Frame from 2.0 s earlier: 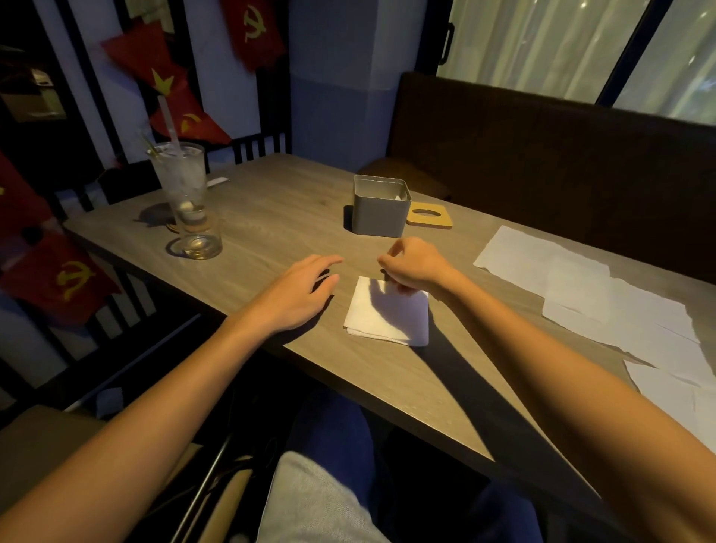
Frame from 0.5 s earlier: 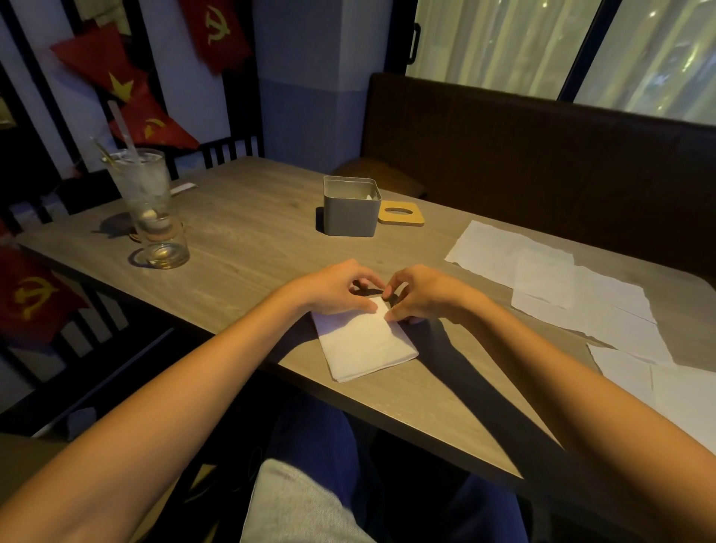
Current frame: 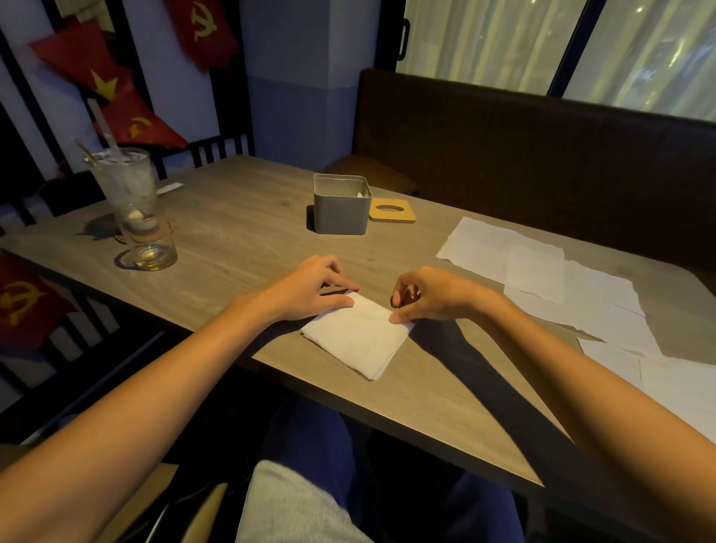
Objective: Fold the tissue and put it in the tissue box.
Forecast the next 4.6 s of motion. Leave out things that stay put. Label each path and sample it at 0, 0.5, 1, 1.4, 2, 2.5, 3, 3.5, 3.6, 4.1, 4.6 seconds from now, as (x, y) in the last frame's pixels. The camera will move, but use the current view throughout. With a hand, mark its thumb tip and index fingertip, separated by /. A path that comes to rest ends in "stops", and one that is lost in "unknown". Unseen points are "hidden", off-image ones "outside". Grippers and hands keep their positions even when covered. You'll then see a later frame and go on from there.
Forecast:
white paper tissue: (358, 334) (379, 315) (384, 305) (381, 301) (372, 298) (368, 295) (367, 295) (378, 297) (374, 292) (370, 272) (371, 259)
left hand: (353, 298)/(361, 285) (373, 318)/(381, 291) (371, 292)/(360, 263) (372, 304)/(374, 272) (363, 297)/(361, 267) (368, 300)/(371, 272) (352, 279)/(352, 258) (353, 287)/(356, 265) (353, 284)/(359, 255) (350, 236)/(351, 231) (360, 212)/(362, 205)
right hand: (390, 313)/(394, 305) (397, 279)/(390, 275) (400, 284)/(401, 262) (390, 304)/(396, 273) (384, 301)/(390, 271) (368, 302)/(372, 271) (382, 280)/(384, 263) (379, 281)/(390, 268) (380, 280)/(388, 270) (384, 238)/(383, 243) (368, 217)/(365, 216)

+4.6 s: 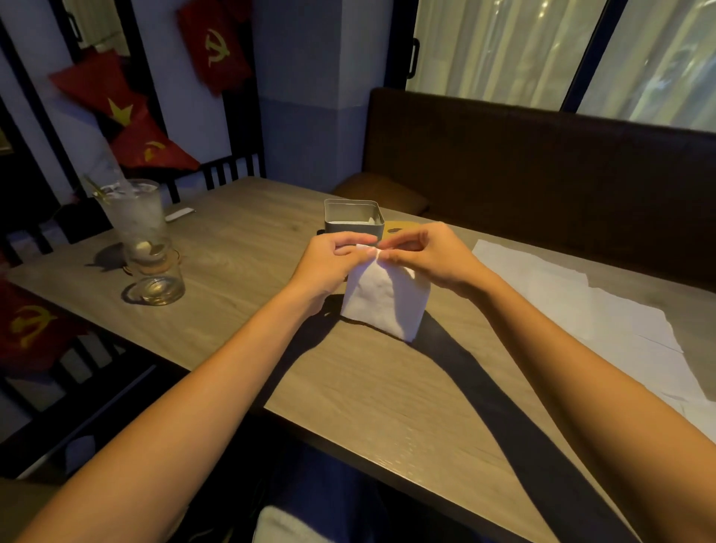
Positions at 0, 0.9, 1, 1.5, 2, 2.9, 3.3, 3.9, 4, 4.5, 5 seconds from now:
white paper tissue: (385, 294) (351, 232) (353, 220) (351, 213) (354, 219) (359, 220) (353, 222) stops
left hand: (373, 245)/(375, 237) (337, 183)/(337, 184) (332, 176)/(333, 176) (331, 183)/(333, 184) (341, 200)/(342, 203) (342, 223)/(351, 214) (330, 226)/(342, 220) (326, 232)/(330, 213) (325, 232)/(328, 210) (330, 231)/(337, 224) (342, 229)/(340, 219)
right hand: (381, 250)/(378, 248) (375, 203)/(374, 207) (378, 194)/(377, 197) (368, 194)/(368, 194) (371, 205)/(372, 205) (376, 203)/(378, 197) (368, 231)/(368, 225) (382, 237)/(379, 235) (383, 241)/(386, 240) (379, 242)/(372, 239) (364, 228)/(367, 226)

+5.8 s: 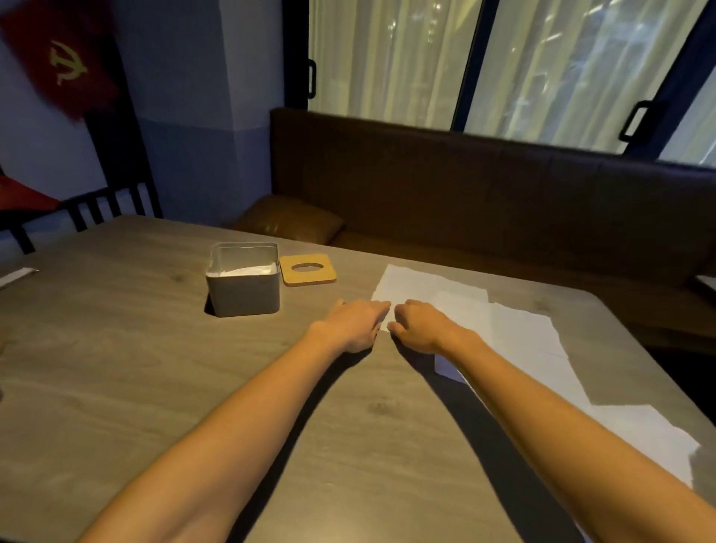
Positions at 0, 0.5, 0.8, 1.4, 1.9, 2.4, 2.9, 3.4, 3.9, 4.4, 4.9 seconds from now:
white paper tissue: (431, 302) (376, 324) (336, 366) (319, 393) (314, 386) (320, 383) (317, 384) (323, 379) (315, 367) (319, 402) (322, 405)
left hand: (380, 325)/(390, 310) (318, 331)/(318, 326) (303, 334)/(310, 322) (318, 351)/(314, 321) (278, 359)/(270, 327) (311, 376)/(305, 341) (268, 349)/(267, 323) (273, 342)/(262, 329) (263, 325)/(267, 323) (244, 411)/(261, 399) (237, 418)/(256, 409)
right hand: (389, 324)/(399, 323) (324, 357)/(329, 339) (260, 398)/(282, 389) (318, 382)/(314, 341) (331, 367)/(336, 331) (328, 366)/(332, 333) (357, 337)/(360, 318) (347, 331)/(352, 324) (367, 328)/(366, 321) (387, 403)/(385, 396) (399, 424)/(393, 416)

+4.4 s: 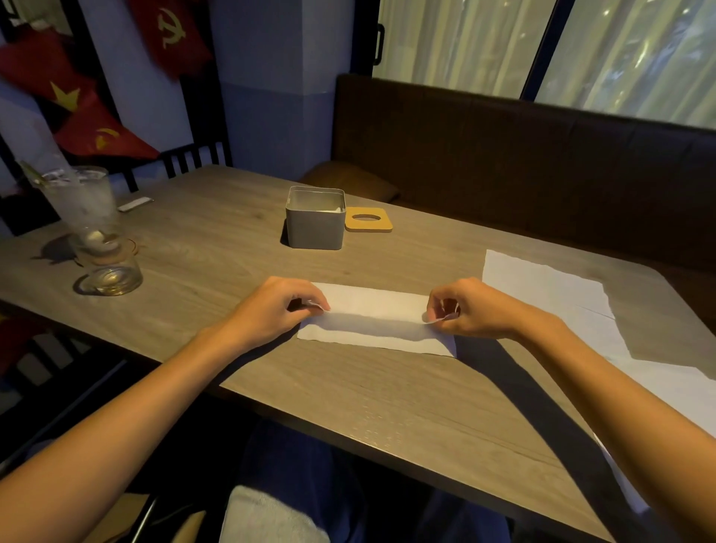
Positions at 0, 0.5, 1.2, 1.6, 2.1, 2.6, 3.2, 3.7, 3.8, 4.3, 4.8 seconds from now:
white paper tissue: (375, 317) (377, 319) (379, 324) (380, 325) (381, 326) (382, 329) (382, 332) (381, 334) (381, 335) (377, 340) (377, 340)
left hand: (314, 314)/(328, 306) (308, 319)/(324, 314) (302, 335)/(317, 326) (311, 342)/(322, 335) (303, 344)/(316, 334) (306, 339)/(314, 335) (306, 342)/(315, 340) (302, 345)/(313, 342) (302, 342)/(312, 341) (308, 306)/(332, 312) (366, 344)/(371, 306)
right hand: (433, 325)/(432, 320) (442, 342)/(438, 334) (447, 342)/(445, 340) (449, 336)/(450, 335) (452, 343)/(456, 346) (455, 352)/(458, 353) (455, 357)/(461, 361) (455, 365)/(460, 371) (457, 366)/(460, 372) (437, 319)/(430, 316) (386, 348)/(399, 303)

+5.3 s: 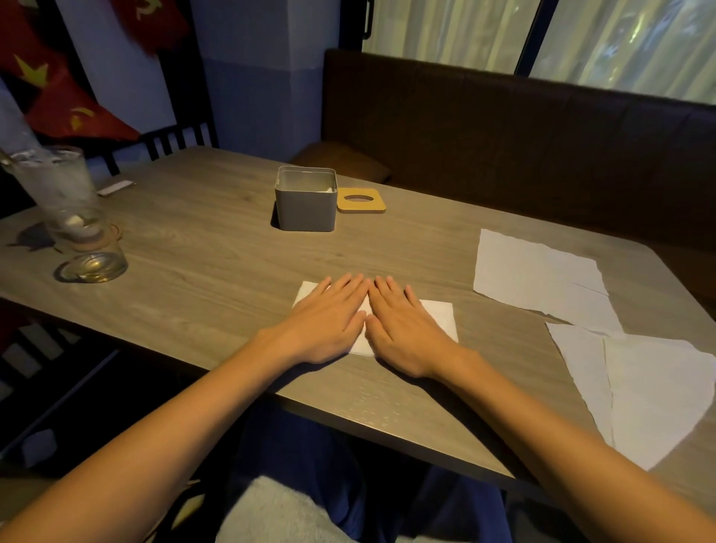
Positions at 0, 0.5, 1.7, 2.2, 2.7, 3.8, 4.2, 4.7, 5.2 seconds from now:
white paper tissue: (368, 319) (366, 323) (359, 310) (353, 312) (359, 308) (361, 307) (349, 299) (345, 309) (348, 309)
left hand: (365, 310)/(368, 276) (319, 304)/(310, 265) (314, 287)/(319, 265) (304, 285)/(315, 269) (351, 309)/(353, 275) (357, 303)/(366, 273) (339, 297)/(332, 270) (356, 309)/(350, 263) (357, 313)/(351, 267)
right hand: (369, 315)/(375, 280) (423, 319)/(433, 293) (365, 252)/(368, 235) (337, 257)/(347, 247) (364, 305)/(376, 274) (360, 311)/(365, 274) (389, 303)/(396, 286) (361, 297)/(356, 266) (370, 313)/(371, 289)

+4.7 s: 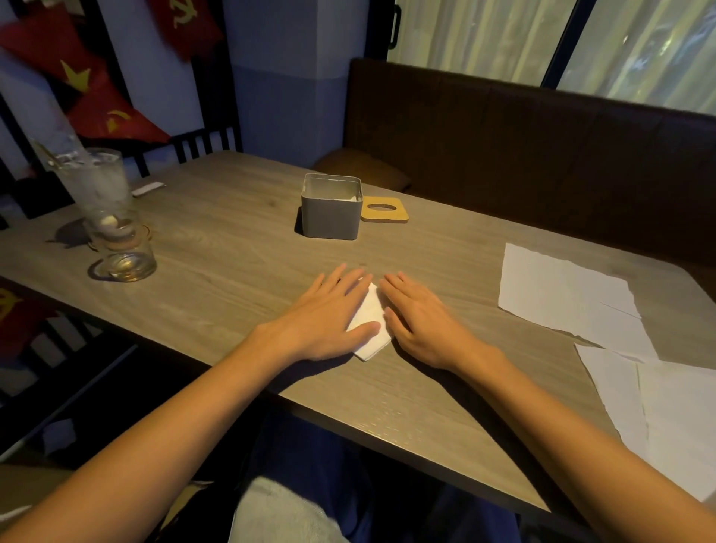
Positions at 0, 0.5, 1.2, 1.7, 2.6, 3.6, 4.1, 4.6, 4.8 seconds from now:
white paper tissue: (367, 319) (373, 319) (369, 320) (359, 260) (318, 143) (323, 158) (325, 167) (329, 154) (329, 154)
left hand: (379, 320)/(374, 273) (379, 325)/(374, 277) (366, 301)/(372, 293) (350, 263)/(349, 243) (313, 166)/(301, 151) (321, 197)/(321, 189) (307, 201)/(308, 199) (338, 166)/(339, 160) (396, 173)/(397, 172)
right hand: (384, 308)/(379, 277) (393, 325)/(394, 300) (375, 310)/(390, 302) (384, 262)/(385, 255) (351, 182)/(347, 183) (346, 199)/(348, 188) (358, 211)/(357, 206) (359, 181)/(366, 166) (394, 182)/(402, 166)

